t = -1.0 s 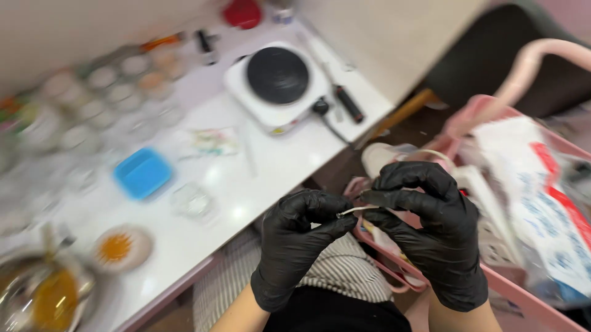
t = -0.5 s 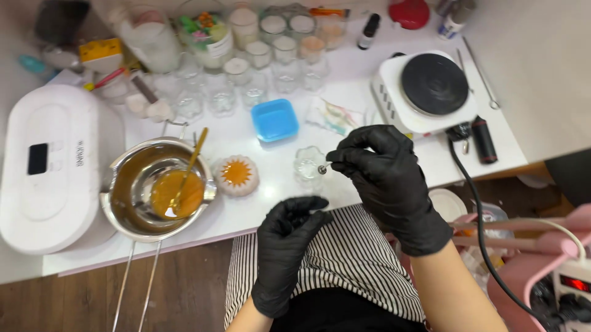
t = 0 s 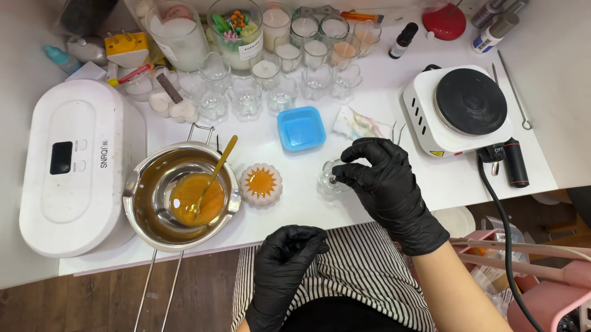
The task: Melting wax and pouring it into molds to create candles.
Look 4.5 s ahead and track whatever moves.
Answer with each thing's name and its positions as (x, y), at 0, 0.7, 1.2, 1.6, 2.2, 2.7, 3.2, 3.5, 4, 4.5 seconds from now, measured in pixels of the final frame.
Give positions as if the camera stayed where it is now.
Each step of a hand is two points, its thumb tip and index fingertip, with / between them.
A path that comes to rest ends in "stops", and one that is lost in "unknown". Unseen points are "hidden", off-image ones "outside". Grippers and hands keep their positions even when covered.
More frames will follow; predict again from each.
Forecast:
steel melting pot with wire handle: (182, 196) (182, 196) (182, 196) (182, 196) (182, 196) (196, 200) (227, 173) (282, 154) (309, 145) (310, 142)
long gold stirring spoon: (213, 177) (213, 177) (213, 177) (213, 177) (213, 177) (212, 191) (283, 145) (348, 136) (369, 139) (369, 145)
left hand: (317, 245)/(317, 233) (317, 243)/(317, 235) (315, 246)/(316, 236) (313, 248)/(314, 239) (153, 280)/(221, 274) (195, 283)/(213, 267) (218, 276)/(234, 258) (261, 242)/(273, 231) (280, 227)/(288, 211) (275, 227)/(278, 206)
right hand: (342, 180)/(338, 171) (336, 181)/(336, 172) (339, 183)/(337, 169) (348, 186)/(341, 171) (287, 161)/(275, 124) (239, 165)/(231, 151) (335, 157)/(321, 131) (403, 137)/(393, 124) (415, 145)/(407, 136) (419, 152)/(409, 142)

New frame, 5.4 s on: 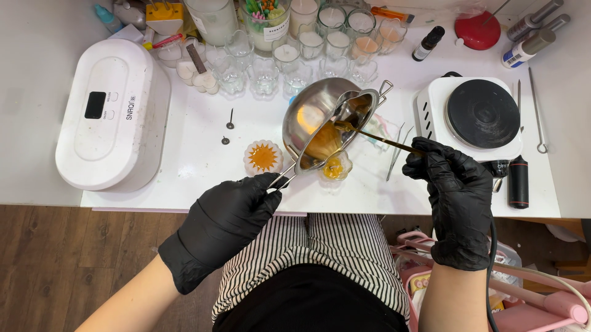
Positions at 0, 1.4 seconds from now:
steel melting pot with wire handle: (328, 124) (352, 143)
long gold stirring spoon: (380, 139) (398, 147)
left hand: (277, 201)/(281, 176) (273, 209)/(287, 190)

